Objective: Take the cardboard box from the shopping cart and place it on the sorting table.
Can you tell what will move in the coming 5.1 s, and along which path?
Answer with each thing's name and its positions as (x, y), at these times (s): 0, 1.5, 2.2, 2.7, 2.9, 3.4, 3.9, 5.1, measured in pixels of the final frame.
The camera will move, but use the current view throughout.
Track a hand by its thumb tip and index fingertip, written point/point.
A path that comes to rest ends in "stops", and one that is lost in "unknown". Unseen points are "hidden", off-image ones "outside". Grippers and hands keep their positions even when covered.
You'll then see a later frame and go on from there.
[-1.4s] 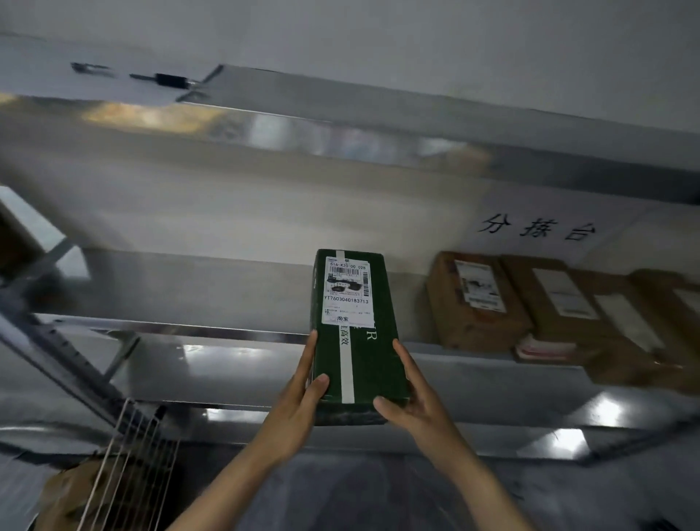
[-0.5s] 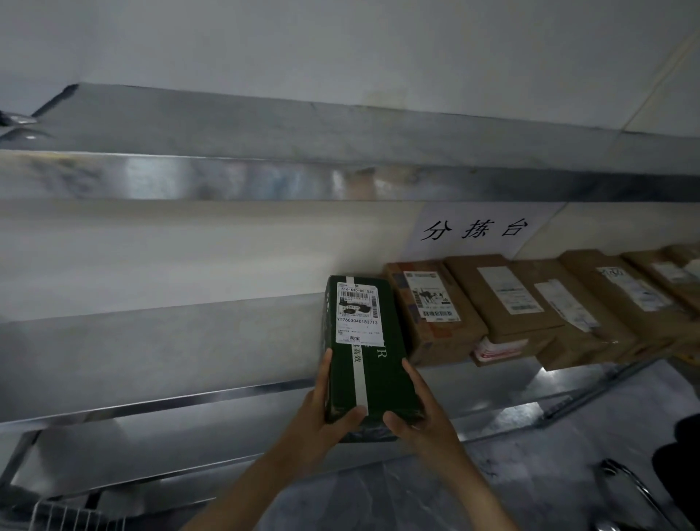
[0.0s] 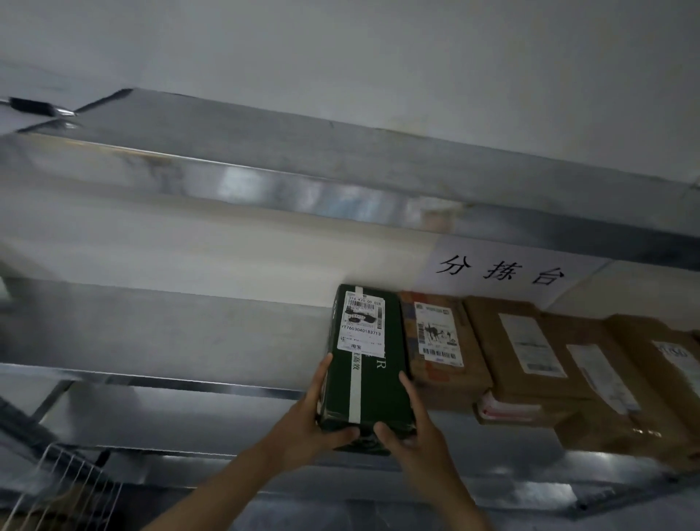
left hand: (360, 435)/(331, 350) outside outside outside outside outside outside outside
right hand: (369, 421)/(402, 369) outside/(87, 479) outside outside outside outside outside outside

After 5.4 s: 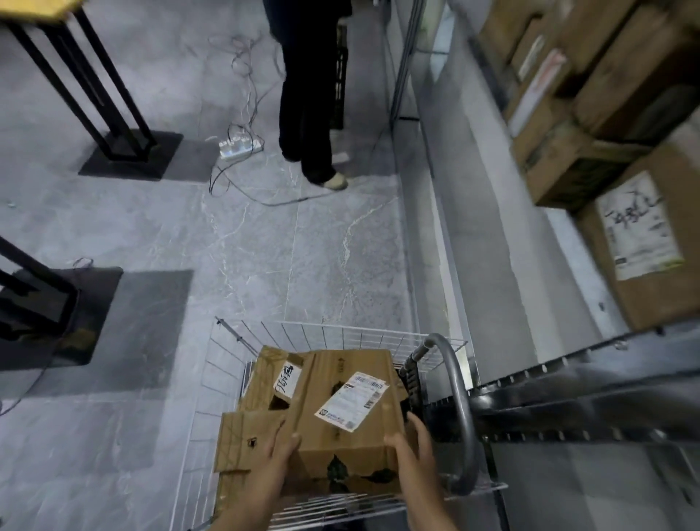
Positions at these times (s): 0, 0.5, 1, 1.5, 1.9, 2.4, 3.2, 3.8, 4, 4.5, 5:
wide flat cardboard box with leaf print: (343, 418) (314, 458) outside hidden hidden hidden hidden hidden hidden hidden hidden
left hand: (307, 423)/(288, 416) (212, 528)/(215, 463) unknown
right hand: (384, 434)/(400, 410) outside/(387, 525) outside unknown

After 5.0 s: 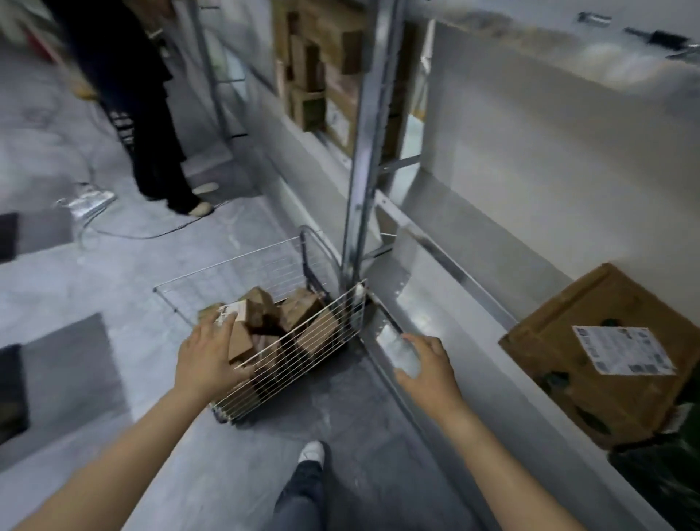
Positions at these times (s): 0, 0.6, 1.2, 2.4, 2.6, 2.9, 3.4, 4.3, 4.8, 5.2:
cardboard box marked A68: (236, 342) (236, 342) (236, 342) (236, 342) (236, 342) (221, 345) (223, 331) (224, 225) (302, 193) (422, 201)
left hand: (255, 369)/(232, 314) (194, 346)/(163, 303) (182, 332)/(155, 296) (229, 344)/(199, 343) (226, 352)/(196, 354) (217, 357)/(203, 360) (218, 358)/(204, 360) (215, 235)/(225, 242) (283, 203)/(279, 194) (399, 199)/(393, 189)
right hand: (396, 372)/(398, 338) (288, 319)/(290, 292) (242, 310)/(243, 287) (255, 336)/(247, 312) (252, 342)/(234, 320) (247, 352)/(226, 326) (241, 338)/(230, 316) (248, 227)/(232, 247) (330, 209)/(328, 190) (424, 242)/(449, 211)

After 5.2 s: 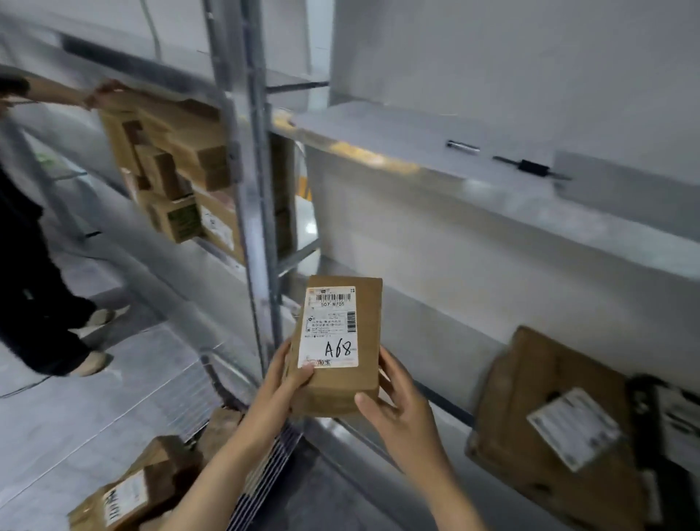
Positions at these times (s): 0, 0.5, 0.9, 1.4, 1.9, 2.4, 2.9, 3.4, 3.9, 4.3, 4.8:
cardboard box marked A68: (338, 345) (448, 361) (466, 358) (468, 351) stops
left hand: (313, 364)/(298, 330) (436, 370)/(425, 340) (457, 360)/(448, 333) (463, 372)/(453, 336) (453, 365)/(441, 334) (276, 439)/(243, 395) outside outside outside (94, 530)/outside (91, 524)/outside
right hand: (356, 398)/(371, 347) (469, 403)/(485, 368) (481, 385)/(483, 360) (474, 396)/(484, 376) (479, 387)/(483, 370) (371, 401)/(367, 383) (239, 461)/(248, 408) (153, 488)/(160, 436) (143, 490)/(151, 450) (152, 493)/(155, 454) (147, 506)/(133, 467)

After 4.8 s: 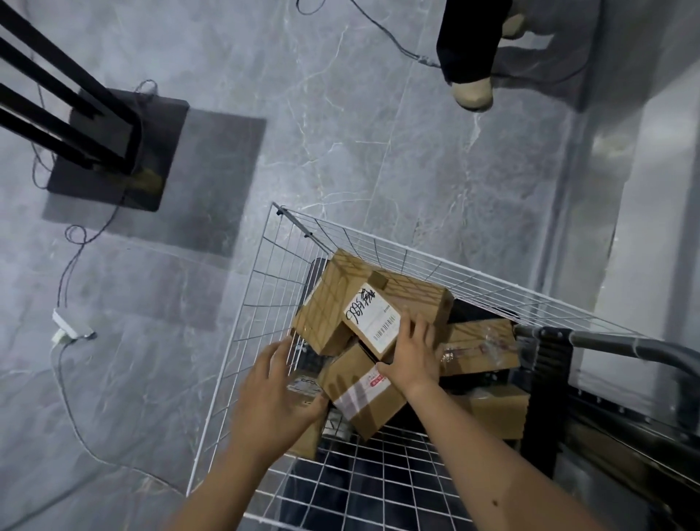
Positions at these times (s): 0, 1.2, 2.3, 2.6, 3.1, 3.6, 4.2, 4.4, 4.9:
small cardboard box with scribbled label: (380, 321) (409, 334) hidden hidden hidden hidden hidden hidden hidden
left hand: (329, 397)/(288, 331) (424, 438)/(362, 330) unknown
right hand: (377, 363)/(407, 306) (411, 459)/(478, 382) unknown

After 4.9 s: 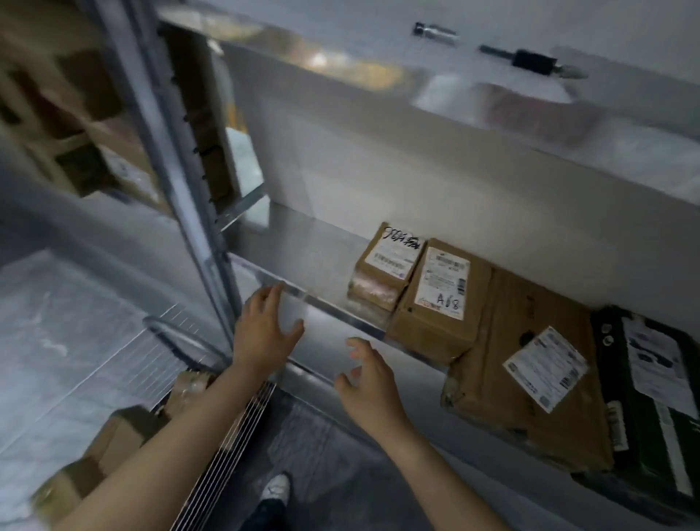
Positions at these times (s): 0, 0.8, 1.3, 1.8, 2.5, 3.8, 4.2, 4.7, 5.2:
long cardboard box marked 7022: hidden outside outside outside outside outside outside (205, 336) (306, 302)
left hand: (304, 320)/(281, 284) outside outside outside outside outside outside (180, 428)/(177, 370) (269, 361)/(285, 327)
right hand: (339, 368)/(345, 335) (141, 494)/(136, 450) (90, 524)/(90, 486) (123, 510)/(121, 487) outside/(140, 529) outside/(4, 490) (22, 434)/(16, 413) (258, 388)/(245, 369) (329, 374)/(323, 352)

